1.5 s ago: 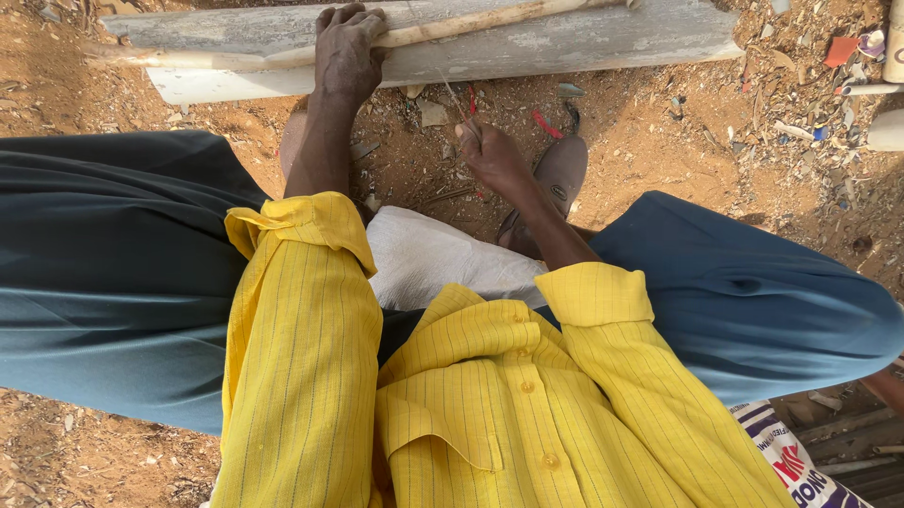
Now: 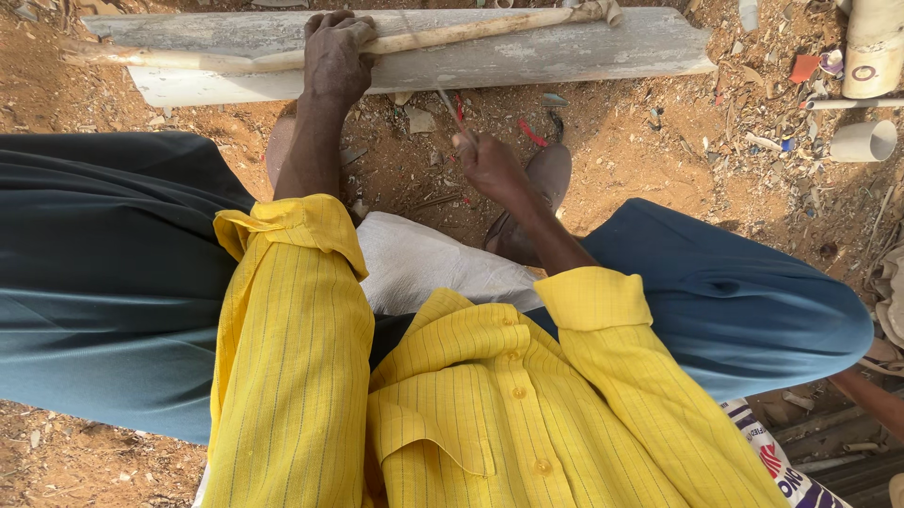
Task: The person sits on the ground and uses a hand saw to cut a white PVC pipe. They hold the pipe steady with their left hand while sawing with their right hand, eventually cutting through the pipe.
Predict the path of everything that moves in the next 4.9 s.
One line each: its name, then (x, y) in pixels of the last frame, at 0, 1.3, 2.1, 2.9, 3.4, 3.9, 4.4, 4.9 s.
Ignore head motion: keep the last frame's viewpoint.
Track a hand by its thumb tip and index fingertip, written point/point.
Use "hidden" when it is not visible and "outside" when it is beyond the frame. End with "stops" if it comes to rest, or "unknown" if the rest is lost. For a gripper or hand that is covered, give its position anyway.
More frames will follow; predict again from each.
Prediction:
thin white PVC pipe with end fitting: (342, 52) (335, 53) (340, 50) (345, 50) (367, 55) stops
red hand saw blade: (439, 87) (531, 58) (470, 80) (520, 54) (480, 69) (454, 68) (432, 68) (435, 65)
right hand: (464, 138)/(467, 150) (535, 105)/(530, 136) (483, 131)/(484, 135) (520, 113)/(512, 140) (491, 118)/(493, 148) (478, 125)/(483, 147) (466, 129)/(472, 145) (467, 138)/(470, 147)

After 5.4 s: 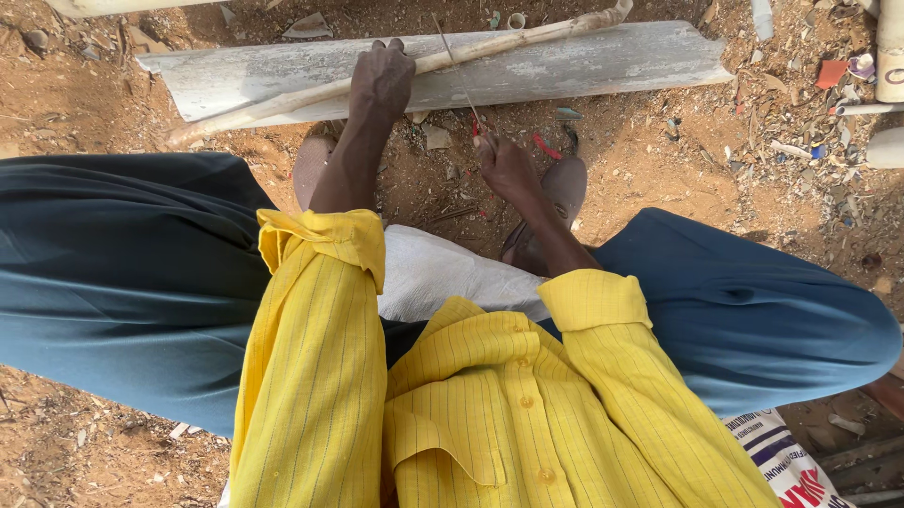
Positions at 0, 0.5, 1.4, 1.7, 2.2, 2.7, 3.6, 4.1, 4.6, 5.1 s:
red hand saw blade: (459, 78) (452, 74) (517, 85) (523, 74) (524, 75) (494, 84) (477, 82) (486, 81) (508, 79) (529, 78)
right hand: (482, 143)/(490, 152) (478, 137)/(487, 154) (518, 124)/(519, 148) (528, 117)/(520, 147) (522, 121)/(520, 141) (509, 125)/(510, 151) (488, 143)/(489, 152) (493, 137)/(503, 156) (509, 130)/(511, 157) (529, 122)/(522, 155)

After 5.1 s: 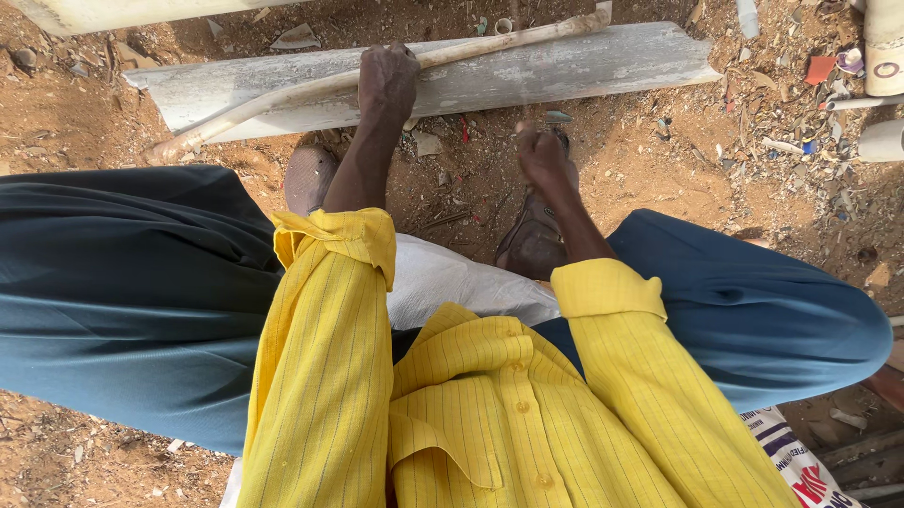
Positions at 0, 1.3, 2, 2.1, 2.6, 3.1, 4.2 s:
thin white PVC pipe with end fitting: (377, 71) (381, 67) (379, 70) (379, 69) (378, 67) (371, 79) (363, 117)
red hand saw blade: (524, 78) (463, 72) (540, 55) (496, 81) (513, 80) (464, 89) (527, 78)
left hand: (391, 76)/(392, 60) (397, 75)/(386, 53) (396, 80)/(390, 62) (395, 79)/(389, 61) (400, 69)/(397, 62) (375, 86)/(390, 68) (384, 117)/(371, 106)
right hand: (526, 122)/(519, 155) (488, 130)/(498, 154) (536, 118)/(535, 147) (502, 127)/(503, 157) (514, 131)/(515, 159) (487, 148)/(503, 165) (531, 131)/(532, 165)

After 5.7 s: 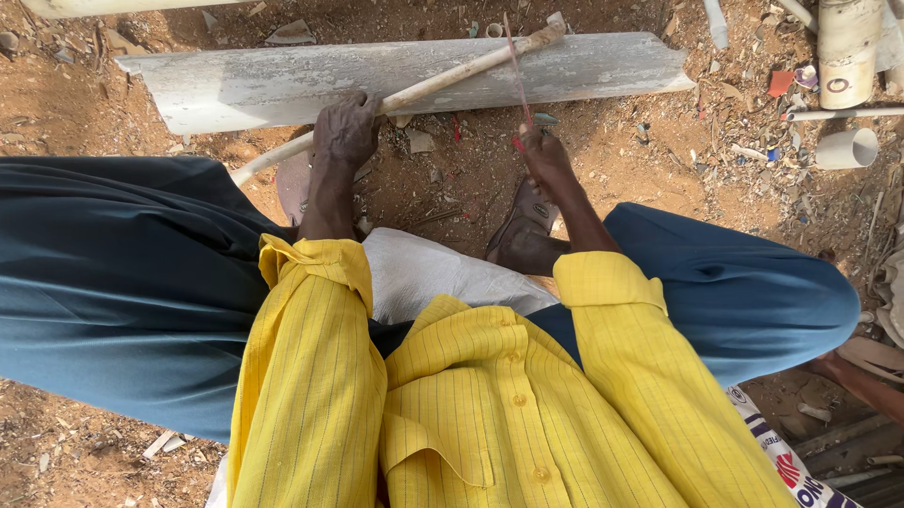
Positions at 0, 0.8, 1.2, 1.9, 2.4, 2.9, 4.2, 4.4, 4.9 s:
thin white PVC pipe with end fitting: (360, 116) (361, 117) (364, 117) (362, 124) (362, 121) (363, 122) (361, 107) (359, 101) (340, 99)
red hand saw blade: (517, 72) (424, 111) (492, 103) (423, 112) (430, 109) (413, 113) (534, 73) (462, 101) (503, 99)
left hand: (385, 121)/(377, 105) (390, 121)/(385, 107) (389, 120)/(385, 110) (390, 121)/(382, 120) (400, 116)/(390, 114) (399, 116)/(389, 112) (400, 100)/(381, 107) (397, 100)/(380, 96) (377, 97)/(375, 83)
right hand: (526, 128)/(526, 157) (464, 163)/(469, 173) (494, 144)/(501, 166) (460, 168)/(460, 164) (465, 159)/(474, 174) (456, 165)/(464, 176) (526, 132)/(521, 160) (475, 145)/(479, 172) (500, 137)/(495, 163)

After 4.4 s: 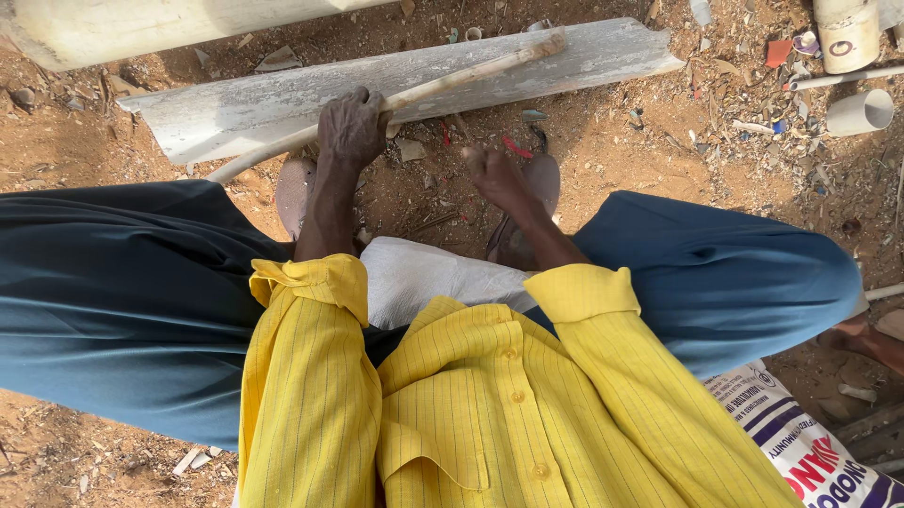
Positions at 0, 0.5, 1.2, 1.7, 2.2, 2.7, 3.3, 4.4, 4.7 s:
thin white PVC pipe with end fitting: (353, 119) (335, 119) (331, 117) (312, 117) (292, 114) (289, 120) (286, 126) stops
red hand saw blade: (452, 106) (492, 99) (416, 106) (427, 97) (441, 92) (454, 100) (421, 102) (385, 104) (517, 86)
left hand: (389, 114)/(373, 112) (371, 113)/(368, 100) (362, 108)/(357, 99) (377, 106)/(355, 98) (364, 103)/(350, 84) (362, 99)/(347, 84) (353, 110)/(346, 100) (335, 112)/(347, 94) (335, 108)/(347, 89)
right hand: (469, 147)/(477, 174) (493, 137)/(492, 163) (462, 155)/(470, 163) (459, 150)/(468, 159) (461, 146)/(470, 159) (465, 148)/(473, 173) (455, 152)/(463, 167) (439, 162)/(450, 161) (522, 124)/(521, 154)

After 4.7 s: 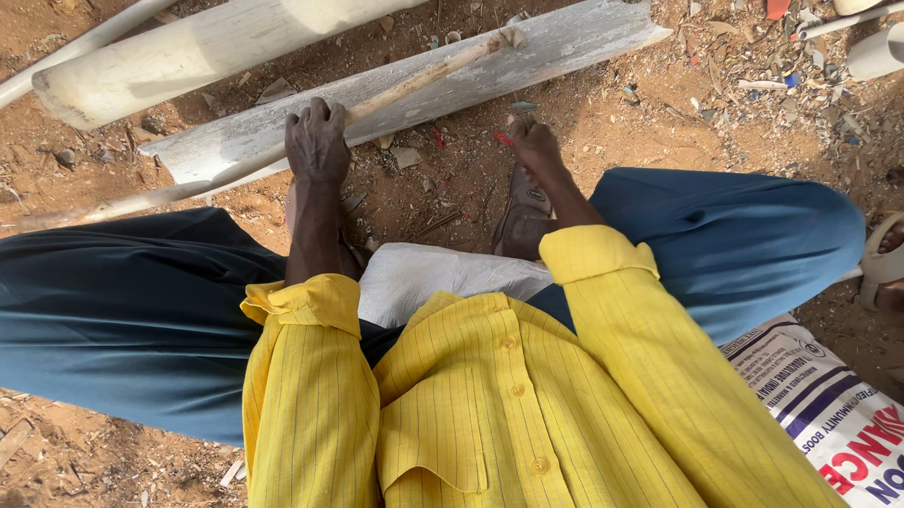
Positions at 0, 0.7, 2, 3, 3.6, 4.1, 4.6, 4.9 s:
thin white PVC pipe with end fitting: (280, 151) (289, 149) (301, 164) (328, 159) outside hidden hidden hidden
red hand saw blade: (501, 82) (407, 98) (493, 80) (504, 89) (486, 56) (500, 99) (482, 122) (475, 101)
left hand: (328, 128)/(337, 109) (330, 126)/(339, 110) (355, 137)/(346, 136) (359, 139)/(351, 144) outside unknown
right hand: (511, 119)/(515, 149) (440, 153)/(454, 169) (505, 116)/(508, 155) (494, 137)/(503, 156) (488, 118)/(484, 142) (502, 145)/(507, 166) (491, 160)/(497, 175) (488, 157)/(485, 172)

